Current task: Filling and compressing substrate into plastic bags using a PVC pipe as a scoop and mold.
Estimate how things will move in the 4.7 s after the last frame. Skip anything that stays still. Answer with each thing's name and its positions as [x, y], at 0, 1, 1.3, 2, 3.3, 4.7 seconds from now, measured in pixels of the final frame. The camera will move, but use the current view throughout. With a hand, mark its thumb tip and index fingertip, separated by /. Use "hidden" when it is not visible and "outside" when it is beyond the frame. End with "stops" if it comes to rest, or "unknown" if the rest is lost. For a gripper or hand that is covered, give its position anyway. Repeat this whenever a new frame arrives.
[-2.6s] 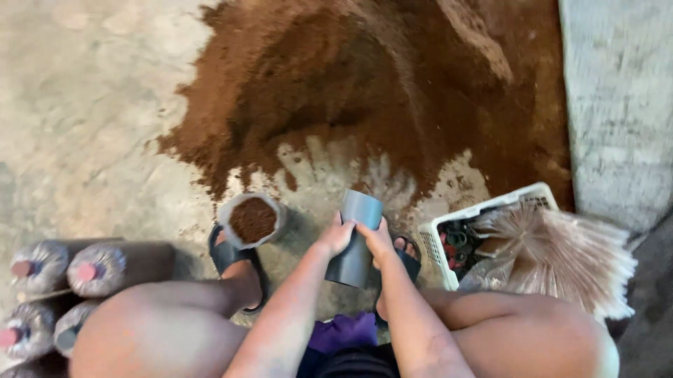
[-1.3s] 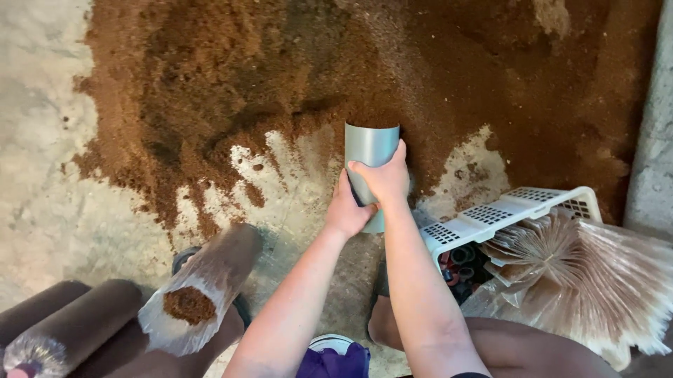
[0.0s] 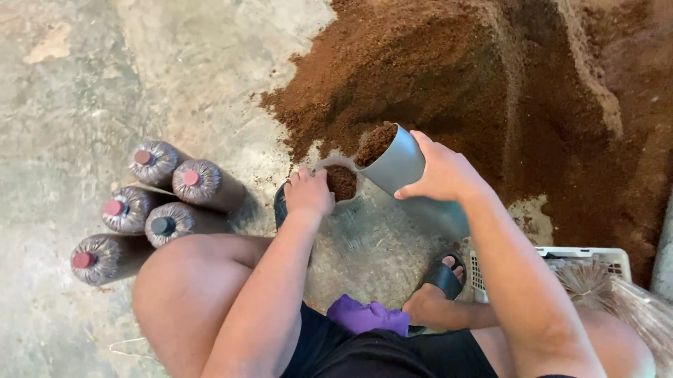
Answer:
gray PVC pipe: [415, 181] [418, 171] [410, 162] [413, 156] [426, 229] [443, 203]
uncapped clear plastic bag of substrate: [336, 186] [342, 188] [342, 189] [346, 190] stops
left hand: [331, 189]/[324, 178] [343, 195]/[337, 158] [344, 193]/[342, 162] [340, 185]/[341, 169] [414, 238]/[407, 224] [439, 231]/[418, 207]
right hand: [398, 196]/[414, 134] [395, 208]/[363, 151] [390, 202]/[357, 150] [398, 195]/[358, 151] [419, 208]/[449, 204] [438, 188]/[473, 188]

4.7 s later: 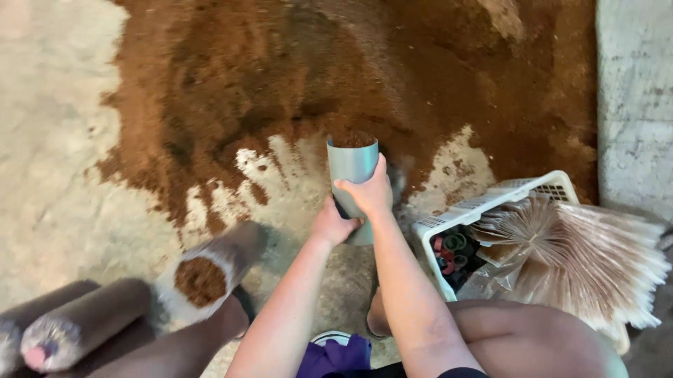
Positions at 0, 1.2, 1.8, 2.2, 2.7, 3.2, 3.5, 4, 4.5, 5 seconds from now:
gray PVC pipe: [354, 187] [260, 276] [269, 265] [238, 266] [233, 264] [241, 257] [247, 257] [259, 243] [317, 206] [352, 207]
uncapped clear plastic bag of substrate: [210, 273] [213, 262] [222, 257] [219, 264] [223, 263] [225, 258] [227, 257] [213, 273] stops
left hand: [362, 221]/[334, 197] [208, 273]/[185, 233] [204, 259]/[200, 221] [203, 261]/[205, 224] [206, 259]/[206, 227] [209, 255]/[214, 230] [211, 250]/[213, 226] [189, 241]/[203, 248] [307, 218]/[299, 196] [346, 215]/[325, 199]
right hand: [337, 179]/[380, 152] [255, 308]/[227, 206] [265, 307]/[207, 234] [249, 304]/[177, 251] [249, 302]/[175, 253] [260, 293]/[180, 249] [264, 296]/[185, 247] [274, 281]/[193, 229] [330, 222]/[335, 166] [368, 182]/[369, 174]

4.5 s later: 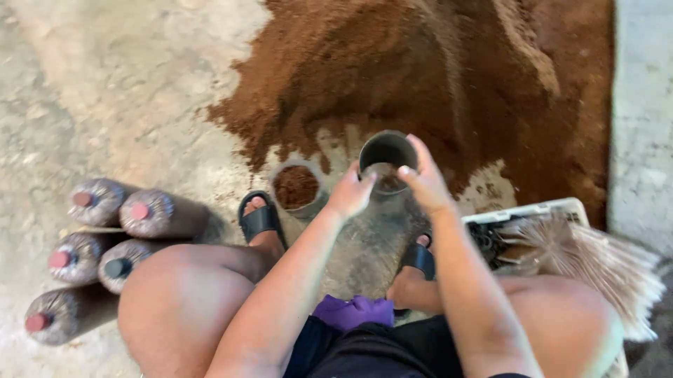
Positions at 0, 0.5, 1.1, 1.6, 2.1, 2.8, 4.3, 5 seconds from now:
gray PVC pipe: [387, 163] [397, 192] [389, 191] stops
uncapped clear plastic bag of substrate: [300, 190] [300, 190] [294, 188] [292, 191] [289, 189] [317, 186] [317, 191] [316, 196]
left hand: [375, 172]/[365, 163] [391, 195]/[371, 186] [279, 173]/[250, 160] [284, 193]/[273, 189] [272, 191]/[276, 201] [290, 187]/[290, 197] [295, 193]/[288, 203] [320, 202]/[319, 199]
right hand: [396, 173]/[408, 138] [413, 175]/[412, 173] [307, 178]/[321, 164] [295, 189]/[310, 175] [307, 183]/[318, 197] [340, 184]/[348, 201] [338, 188]/[346, 200] [324, 195]/[321, 196]

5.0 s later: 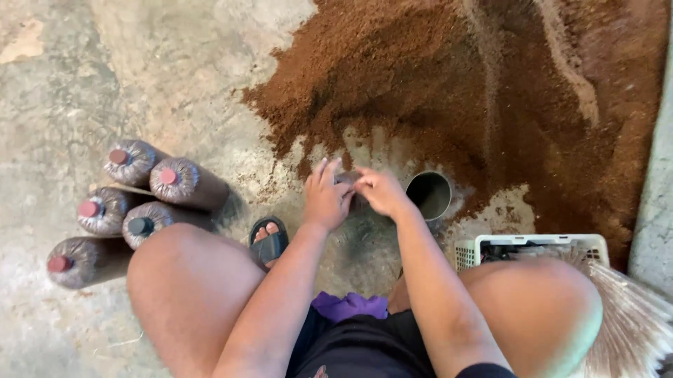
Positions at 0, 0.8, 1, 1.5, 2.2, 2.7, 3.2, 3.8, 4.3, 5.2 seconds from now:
uncapped clear plastic bag of substrate: [350, 188] [352, 189] [352, 189] [352, 188] [351, 175] [344, 186] [353, 163] [345, 185] [345, 188] [347, 181]
left hand: [352, 194]/[351, 191] [349, 191]/[351, 192] [349, 191]/[351, 190] [353, 191]/[353, 182] [354, 161]/[354, 165] [342, 176]/[341, 182] [354, 149]/[357, 157] [347, 183]/[339, 185] [344, 177]/[323, 175] [347, 185]/[314, 169]
right hand: [357, 188]/[353, 189] [351, 196]/[352, 177] [354, 195]/[351, 185] [357, 193]/[354, 187] [359, 160]/[355, 167] [345, 179]/[345, 183] [362, 149]/[357, 157] [351, 185]/[351, 188] [352, 180]/[353, 192] [362, 190]/[367, 183]

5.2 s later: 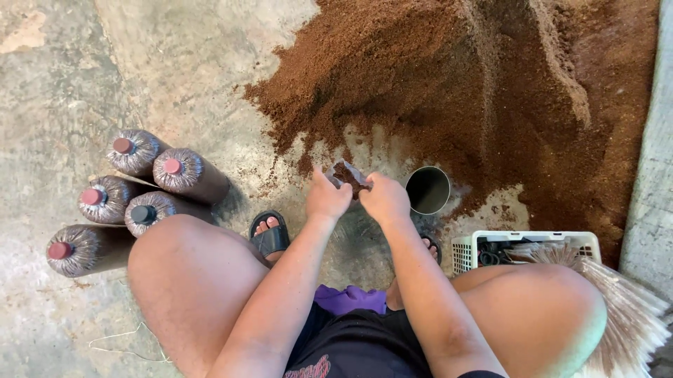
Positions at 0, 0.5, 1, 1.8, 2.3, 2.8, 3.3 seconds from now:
left hand: [349, 184]/[317, 169] [345, 186]/[327, 163] [339, 193]/[343, 174] [348, 203]/[348, 200] [345, 197]/[345, 197] [347, 197]/[347, 196] [352, 190]/[324, 164]
right hand: [364, 191]/[369, 184] [373, 193]/[384, 202] [362, 189]/[374, 179] [352, 169]/[347, 170] [354, 190]/[349, 190] [349, 199]/[351, 166] [358, 188]/[355, 186]

